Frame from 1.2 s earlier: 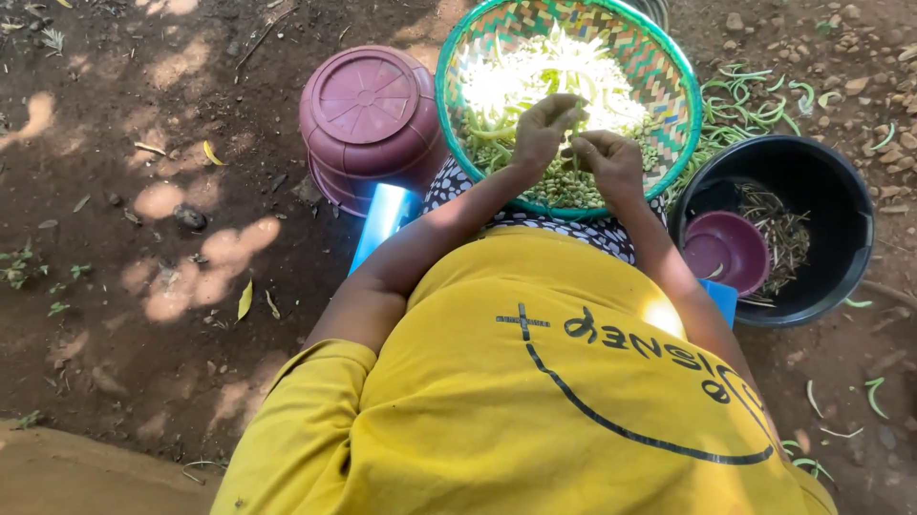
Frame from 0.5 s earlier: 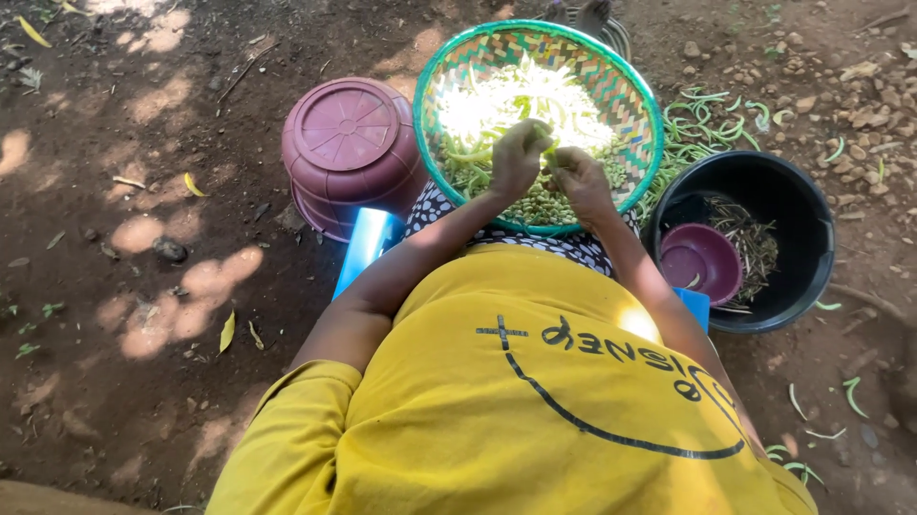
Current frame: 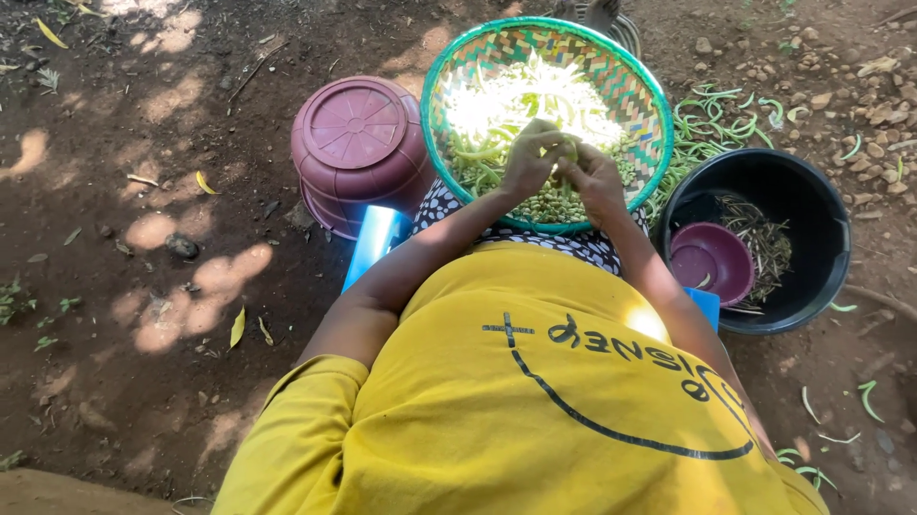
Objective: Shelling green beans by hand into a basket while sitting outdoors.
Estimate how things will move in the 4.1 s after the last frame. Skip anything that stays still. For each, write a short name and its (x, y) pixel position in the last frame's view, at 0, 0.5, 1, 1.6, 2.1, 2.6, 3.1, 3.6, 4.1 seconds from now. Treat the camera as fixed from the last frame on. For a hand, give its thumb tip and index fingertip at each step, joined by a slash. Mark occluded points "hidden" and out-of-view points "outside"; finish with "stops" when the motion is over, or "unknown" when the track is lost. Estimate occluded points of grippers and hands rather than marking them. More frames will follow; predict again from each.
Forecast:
green bean pod: (566, 150) (642, 148) (614, 160) (596, 161) (719, 99) hidden hidden hidden hidden
green bean pod: hidden hidden hidden hidden hidden hidden (565, 111) (560, 132) (572, 139)
left hand: (567, 141)/(570, 132) (531, 187)/(532, 183) (573, 125)/(577, 126) (574, 123)/(567, 107) (548, 138)/(552, 129) (540, 159)/(548, 153) (544, 124)/(539, 85) (558, 126)/(559, 116) (570, 134)/(565, 125)
right hand: (564, 160)/(558, 147) (631, 134)/(617, 143) (589, 146)/(584, 146) (565, 154)/(566, 166) (687, 118)/(696, 99) (620, 102)/(645, 91) (602, 121)/(600, 118) (566, 138)/(564, 136) (579, 137)/(574, 149)

